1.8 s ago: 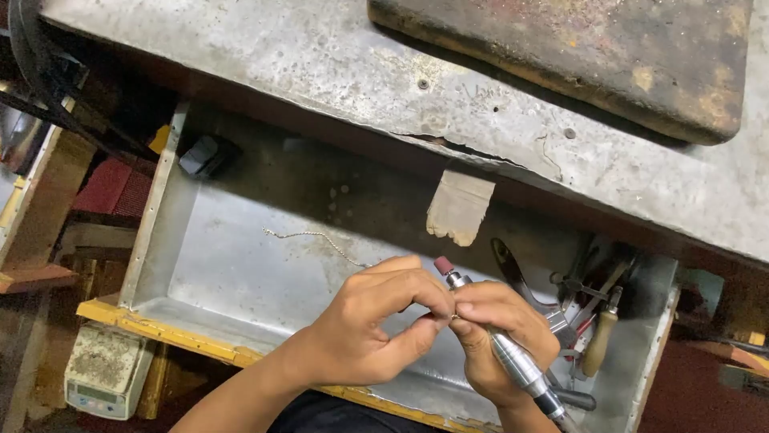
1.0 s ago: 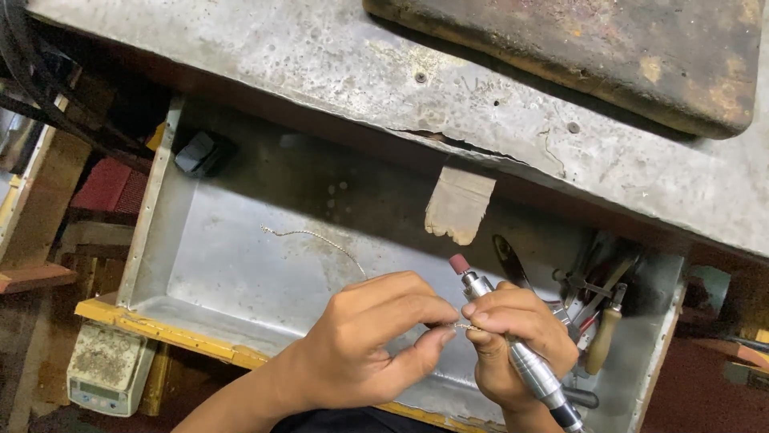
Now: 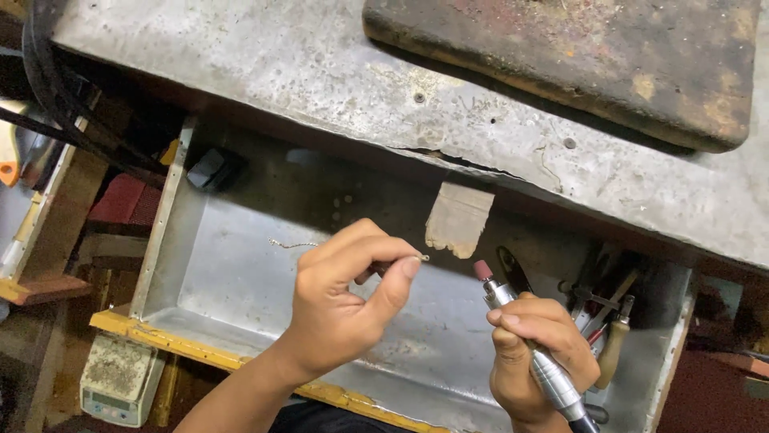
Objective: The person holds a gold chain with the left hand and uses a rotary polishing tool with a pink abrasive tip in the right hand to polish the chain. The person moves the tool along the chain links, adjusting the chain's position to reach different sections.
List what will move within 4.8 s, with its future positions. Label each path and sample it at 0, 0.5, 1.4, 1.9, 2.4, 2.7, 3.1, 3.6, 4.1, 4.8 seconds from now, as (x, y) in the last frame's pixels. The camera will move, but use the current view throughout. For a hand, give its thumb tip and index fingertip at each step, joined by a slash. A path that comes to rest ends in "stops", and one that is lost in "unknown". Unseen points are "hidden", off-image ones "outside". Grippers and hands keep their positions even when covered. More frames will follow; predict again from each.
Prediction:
silver rotary polishing tool with pink tip: (541, 361) (557, 361) (584, 363) (571, 305) (572, 286) (575, 281) (579, 287) stops
gold chain: (315, 245) (338, 248) (379, 252) (482, 263) (475, 256) (461, 259) (461, 265) (522, 241) (522, 240) (527, 234)
thin bent wire hook: (547, 171) (551, 182) (559, 203) (557, 215) (546, 210) (536, 207) (545, 210) stops
left hand: (412, 259)/(419, 265) (484, 174)/(523, 182) (538, 229)/(549, 215) (520, 232)/(535, 230) (517, 231)/(530, 227) (518, 234)/(529, 230) (510, 235)/(524, 233) (514, 236)/(531, 237) (515, 228)/(533, 229) (506, 228)/(534, 224)
right hand: (503, 331)/(506, 324) (523, 319)/(526, 313) (545, 314)/(549, 308) (530, 262)/(527, 241) (524, 239)/(524, 222) (519, 235)/(519, 225) (528, 238)/(526, 237) (527, 240)/(522, 238) (529, 241)/(524, 239) (528, 244)/(514, 235)

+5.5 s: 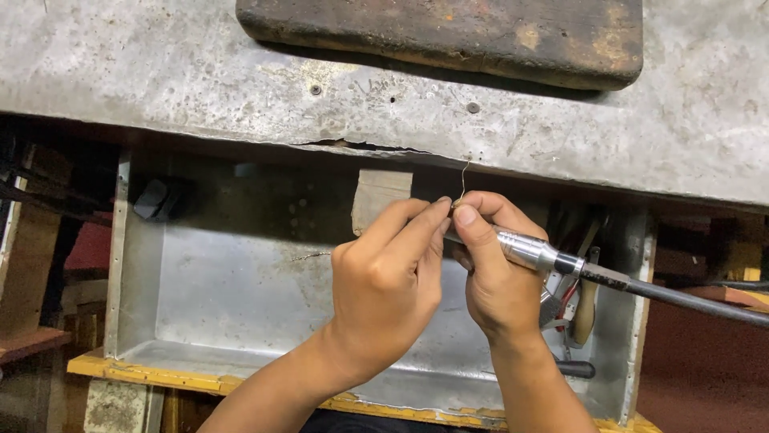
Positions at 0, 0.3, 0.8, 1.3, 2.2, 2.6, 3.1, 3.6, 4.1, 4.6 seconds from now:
silver rotary polishing tool with pink tip: (519, 248) (514, 249) (509, 265) (479, 237) (519, 244) (512, 254) (529, 294) (470, 265) (479, 268) (483, 264)
gold chain: (453, 208) (449, 209) (321, 255) (316, 236) (437, 214) (431, 206) (406, 195) (398, 201) stops
thin bent wire hook: (463, 180) (461, 181) (461, 182) (441, 171) (464, 175) (461, 172) stops
left hand: (432, 216)/(445, 201) (427, 225)/(445, 213) (420, 225)/(443, 208) (414, 228)/(431, 193) (410, 212)/(416, 192) (400, 207)/(412, 202) (386, 209)/(395, 208) (386, 208)/(391, 204) stops
right hand: (463, 210)/(455, 216) (456, 214)/(450, 204) (440, 218)/(454, 209) (431, 204)/(441, 197) (464, 212)/(460, 220) (465, 215)/(457, 209) (552, 345)/(545, 280) (436, 249)/(474, 228) (443, 250)/(484, 235) (450, 246)/(489, 230)

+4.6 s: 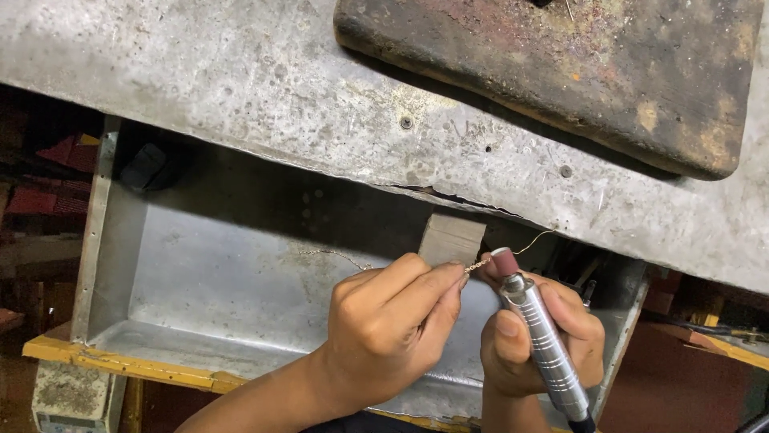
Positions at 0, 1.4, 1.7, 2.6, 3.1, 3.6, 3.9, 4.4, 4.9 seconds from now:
silver rotary polishing tool with pink tip: (542, 339) (522, 340) (521, 341) (525, 339) (516, 348) (535, 342) (527, 342) stops
gold chain: (471, 268) (466, 270) (463, 272) (463, 273) stops
left hand: (456, 274)/(463, 269) (452, 274)/(462, 269) (450, 277)/(453, 273) (448, 278)/(450, 276) (446, 284)/(453, 277) (448, 283)/(445, 280) (442, 283)/(443, 284) stops
right hand: (512, 316)/(546, 299) (487, 318)/(521, 296) (485, 317)/(522, 296) (492, 312)/(525, 296) (483, 322)/(513, 300) (497, 316)/(531, 298) (493, 315)/(530, 299) stops

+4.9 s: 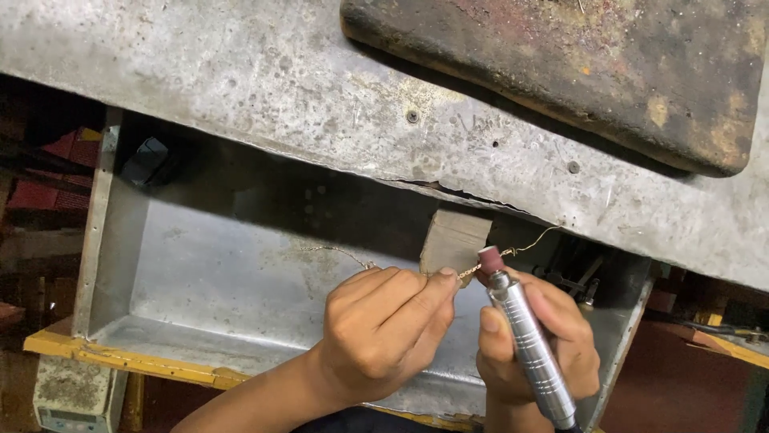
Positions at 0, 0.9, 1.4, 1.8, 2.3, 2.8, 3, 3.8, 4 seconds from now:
silver rotary polishing tool with pink tip: (527, 339) (511, 348) (512, 343) (518, 340) (496, 351) (515, 341) (519, 339) (522, 340) (499, 354)
gold chain: (465, 274) (457, 279) (453, 279) (453, 277) (446, 284) (454, 279) (453, 280) (452, 280) (446, 284)
left hand: (447, 278)/(448, 279) (441, 284)/(443, 281) (433, 284)/(436, 284) stops
right hand: (492, 315)/(532, 297) (475, 325)/(512, 300) (477, 323)/(516, 303) (483, 317)/(523, 296) (458, 332)/(496, 309) (478, 313)/(518, 295) (485, 307)/(524, 294) (485, 313)/(523, 297) (461, 328)/(497, 308)

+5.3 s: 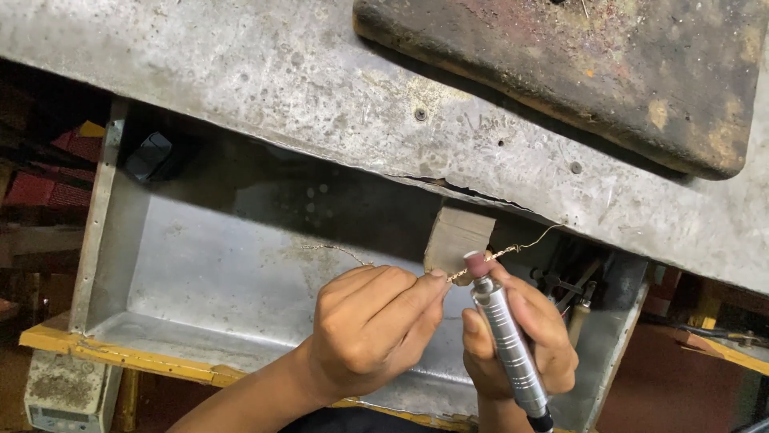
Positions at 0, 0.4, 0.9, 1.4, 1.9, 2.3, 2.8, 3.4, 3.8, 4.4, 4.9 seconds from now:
silver rotary polishing tool with pink tip: (508, 340) (518, 340) (492, 350) (507, 342) (517, 340) (508, 342) (483, 350) (496, 347) (486, 348) (490, 348) (475, 356)
gold chain: (454, 277) (454, 276) (443, 278) (449, 276) (449, 278) (444, 277) (437, 279) (439, 282) (434, 279) (428, 287) (424, 291)
left hand: (435, 280)/(442, 278) (435, 282)/(439, 277) (426, 283)/(431, 280) (428, 281)/(433, 279) (428, 285)/(433, 281) (423, 284)/(425, 279) (419, 282)/(424, 282) (419, 287)/(424, 283) (414, 285)/(418, 280) (407, 292)/(411, 290) (407, 296)/(411, 291)
right hand: (471, 317)/(510, 300) (483, 312)/(523, 297) (451, 328)/(491, 307) (465, 315)/(514, 297) (478, 310)/(521, 295) (471, 316)/(511, 297) (444, 332)/(482, 309) (458, 325)/(497, 304) (448, 326)/(488, 307) (453, 328)/(493, 307) (438, 337)/(475, 316)

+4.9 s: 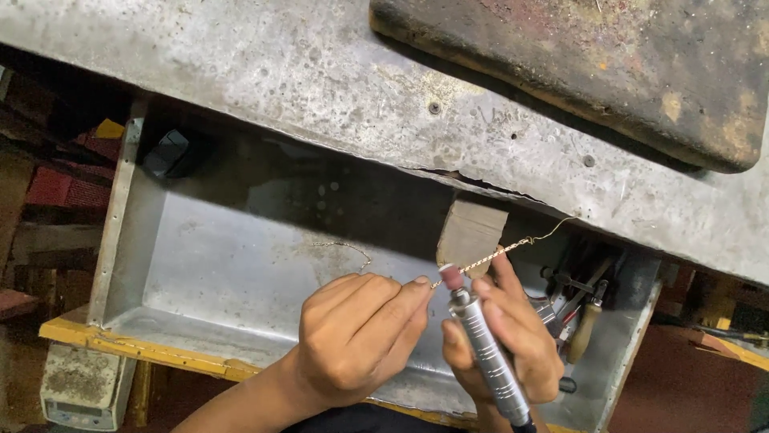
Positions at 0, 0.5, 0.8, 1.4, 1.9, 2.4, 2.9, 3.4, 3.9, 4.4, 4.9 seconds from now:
silver rotary polishing tool with pink tip: (487, 350) (501, 344) (501, 342) (481, 354) (494, 345) (487, 349) (468, 355) (486, 344) (486, 345) (475, 352) (457, 360)
gold chain: (436, 284) (437, 282) (434, 282) (431, 284) (434, 285) (428, 284) (419, 287) (420, 285) (415, 289) (412, 290) (402, 294)
left hand: (419, 289)/(423, 284) (418, 289)/(421, 283) (414, 288)/(418, 286) (413, 288)/(418, 288) (413, 288)/(418, 288) (408, 289)/(413, 288) (402, 291)/(407, 287) (398, 290)/(403, 289) (395, 292)/(398, 292) (390, 294)/(395, 293) (385, 298)/(387, 294)
right hand: (449, 332)/(486, 311) (464, 321)/(507, 305) (466, 322)/(511, 303) (443, 339)/(482, 316) (461, 320)/(498, 305) (451, 327)/(493, 307) (430, 338)/(469, 317) (453, 318)/(494, 305) (455, 323)/(494, 309) (442, 327)/(483, 313) (424, 345)/(460, 319)

